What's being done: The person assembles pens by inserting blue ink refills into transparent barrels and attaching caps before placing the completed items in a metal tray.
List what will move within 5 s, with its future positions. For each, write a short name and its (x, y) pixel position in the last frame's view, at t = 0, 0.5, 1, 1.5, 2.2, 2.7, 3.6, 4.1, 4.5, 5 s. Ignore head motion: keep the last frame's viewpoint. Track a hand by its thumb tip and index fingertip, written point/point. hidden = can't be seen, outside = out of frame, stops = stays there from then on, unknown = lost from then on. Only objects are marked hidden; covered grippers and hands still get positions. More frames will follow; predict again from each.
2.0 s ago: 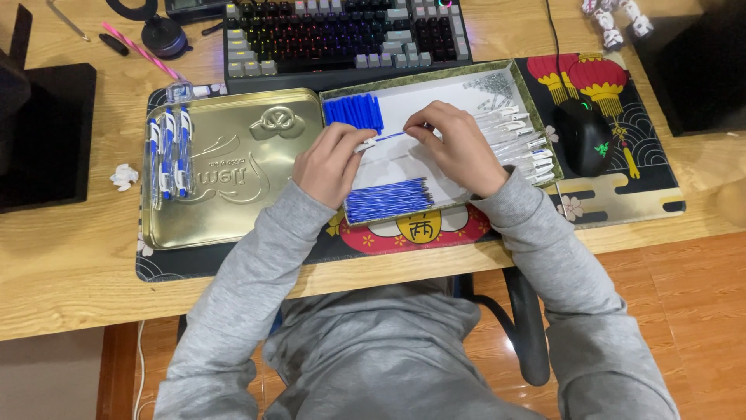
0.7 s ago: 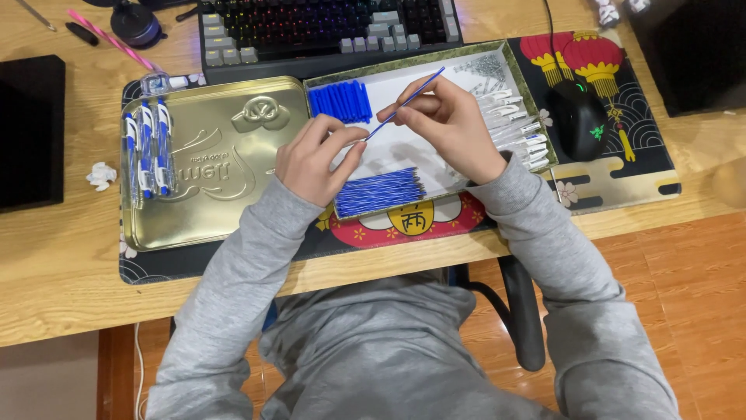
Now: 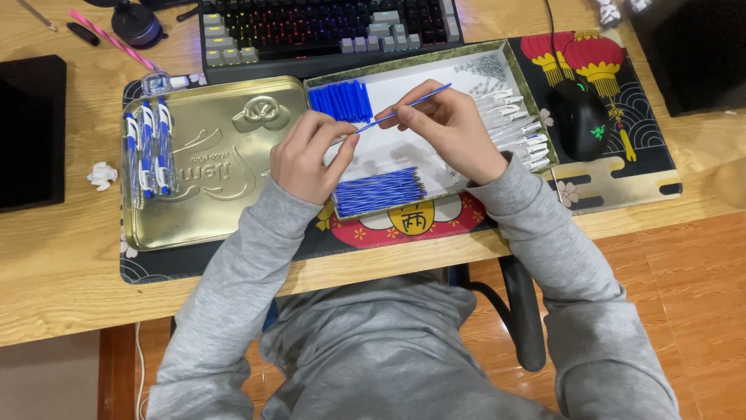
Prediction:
clear pen barrel with white clip: (333, 142) (333, 146) (331, 146) (329, 146) (313, 153) (314, 152) (308, 142) (312, 146) stops
thin blue ink refill: (403, 108) (387, 126) hidden hidden hidden hidden hidden hidden hidden hidden
short blue pen cap tube: hidden hidden (361, 99) (371, 98) (401, 98) (405, 102) (360, 123) (361, 129) stops
right hand: (396, 110)/(393, 112) (378, 143)/(365, 119) (369, 155)/(356, 126) (378, 147)/(375, 111) (412, 117)/(413, 118) (426, 104)/(418, 95) (380, 118)/(369, 113) (377, 124)/(368, 120) (379, 130)/(366, 119) (380, 127)/(373, 117)

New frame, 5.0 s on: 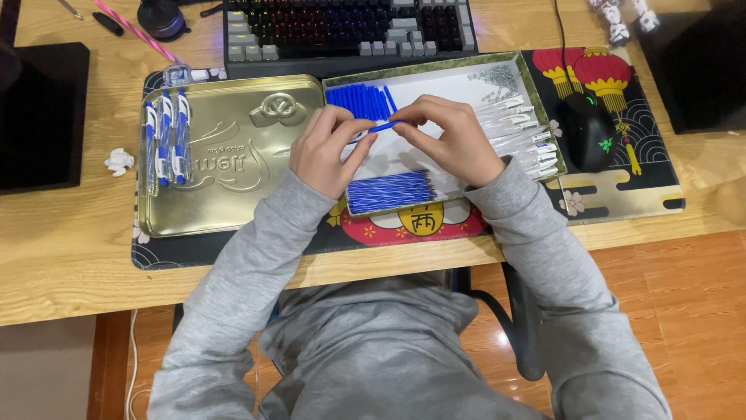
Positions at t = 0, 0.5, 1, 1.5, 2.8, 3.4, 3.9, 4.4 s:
clear pen barrel with white clip: (331, 144) (336, 140) (340, 144) (340, 144) (343, 137) (342, 139) (335, 143) (317, 118)
short blue pen cap tube: (381, 127) (381, 134) (379, 144) (378, 144) hidden hidden hidden hidden
left hand: (371, 132)/(372, 126) (377, 138)/(371, 128) (384, 148)/(377, 137) (384, 148)/(376, 138) (369, 137)/(375, 131) (370, 140)/(375, 133) (371, 141)/(374, 135) (347, 117)/(342, 100)
right hand: (396, 128)/(390, 117) (394, 132)/(382, 128) (386, 145)/(383, 140) (387, 146)/(385, 141) (393, 140)/(394, 139) (391, 142)/(393, 143) (390, 147)/(393, 148) (390, 124)/(388, 135)

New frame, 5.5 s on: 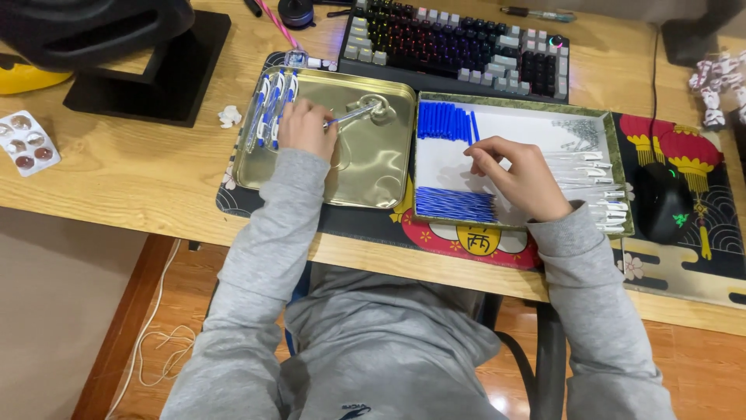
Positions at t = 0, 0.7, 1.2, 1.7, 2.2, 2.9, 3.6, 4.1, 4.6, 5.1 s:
clear pen barrel with white clip: (332, 121) (306, 107) (295, 105) (293, 101) (292, 110) stops
clear pen barrel with white clip: hidden hidden hidden hidden hidden (518, 130) (469, 116) (460, 132) (459, 144) (460, 150)
left hand: (333, 126)/(329, 121) (300, 139)/(301, 133) (308, 132)/(299, 139) (316, 122)/(299, 120) (440, 115)/(429, 114) (481, 159)/(484, 124) (453, 107)/(454, 102) (471, 136)/(471, 128) (476, 147)/(475, 144) (480, 151)/(476, 147)
right hand: (475, 153)/(466, 154) (470, 154)/(463, 156) (469, 153)/(464, 156) (532, 123)/(529, 123) (540, 157)/(535, 149) (563, 117)/(568, 114) (597, 129)/(595, 136) (587, 142)/(600, 134) (579, 137)/(594, 133) (570, 140)/(578, 138)

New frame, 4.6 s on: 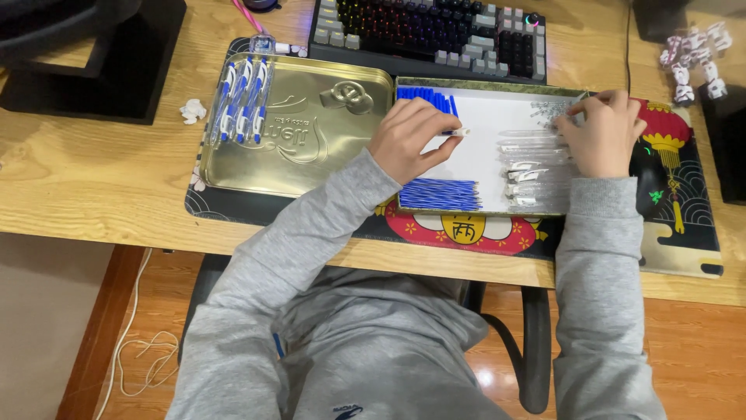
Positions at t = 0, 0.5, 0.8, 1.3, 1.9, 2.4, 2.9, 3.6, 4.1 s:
clear pen barrel with white clip: (441, 132) (442, 138) (443, 140) (437, 140) (413, 130) (419, 135) (417, 137) (418, 121) (421, 123)
small metal spring: hidden hidden hidden hidden (496, 112) (465, 134) hidden hidden hidden
left hand: (458, 134)/(457, 131) (462, 139)/(458, 135) (462, 143)/(459, 139) (458, 142)/(457, 138) (435, 135)/(469, 120) (456, 141)/(458, 132) (461, 143)/(459, 135) (451, 123)/(450, 112) (454, 126)/(451, 116)
right hand: (558, 119)/(572, 114) (549, 122)/(557, 120) (553, 120)/(558, 123) (572, 107)/(568, 110) (500, 113)/(501, 96) (467, 137)/(466, 119) (466, 143)/(468, 120) (453, 156)/(453, 149) (446, 189)/(447, 183)

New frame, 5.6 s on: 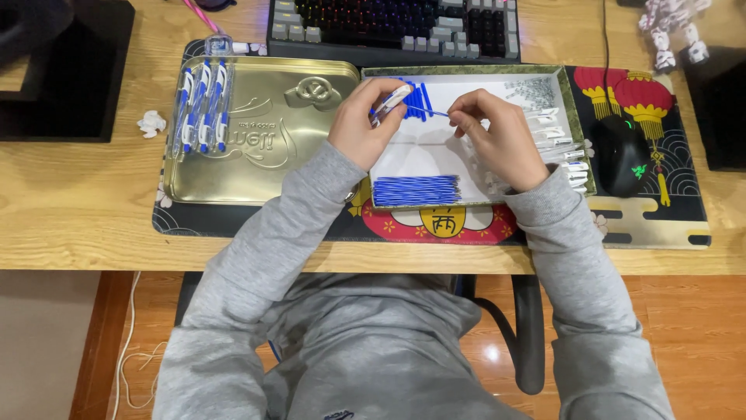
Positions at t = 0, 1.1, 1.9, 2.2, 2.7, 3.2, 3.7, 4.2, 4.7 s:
clear pen barrel with white clip: (382, 110) (384, 128) (379, 127) (385, 137) (390, 131) (391, 132) (376, 136) (370, 132) (372, 130)
thin blue ink refill: (434, 112) (479, 91) (466, 105) (448, 123) hidden hidden hidden hidden hidden
short blue pen cap tube: (427, 99) (427, 99) (427, 99) (427, 99) (426, 96) (436, 104) (456, 113) (436, 105) (439, 121)
left hand: (401, 107)/(406, 90) (419, 121)/(419, 120) (418, 120)/(421, 115) (426, 132)/(425, 126) (424, 126)/(423, 123) (425, 128)/(423, 125) (425, 131)/(424, 126) (419, 122)/(418, 113) (419, 126)/(421, 120)
right hand: (452, 115)/(452, 114) (478, 89)/(481, 87) (460, 106)/(458, 100) (430, 133)/(428, 113) (438, 130)/(425, 98) (437, 127)/(433, 112) (466, 116)/(462, 110) (445, 110)/(435, 101) (433, 128)/(430, 117)

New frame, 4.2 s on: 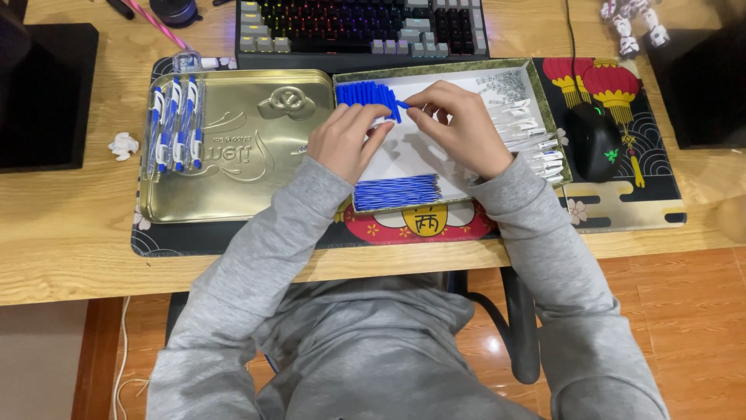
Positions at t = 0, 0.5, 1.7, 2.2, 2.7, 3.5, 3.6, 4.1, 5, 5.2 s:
clear pen barrel with white clip: (343, 138) (344, 136) (349, 136) (354, 139) (357, 143) (360, 138) (359, 139) (351, 116) (253, 90) (241, 85)
short blue pen cap tube: (407, 106) (411, 122) (400, 119) (398, 131) (402, 128) hidden hidden hidden hidden hidden
left hand: (390, 125)/(388, 116) (391, 129)/(392, 123) (395, 125)/(397, 118) (403, 134)/(405, 126) (397, 133)/(407, 120) (399, 140)/(408, 124) (398, 136)/(406, 115) (380, 115)/(387, 92) (277, 104)/(274, 104) (271, 107)/(267, 108)
right hand: (415, 111)/(404, 103) (404, 130)/(400, 119) (408, 121)/(405, 112) (404, 131)/(398, 110) (405, 125)/(395, 113) (402, 137)/(399, 121) (403, 125)/(394, 111) (409, 112)/(393, 102) (401, 125)/(390, 122) (401, 128)/(390, 131)

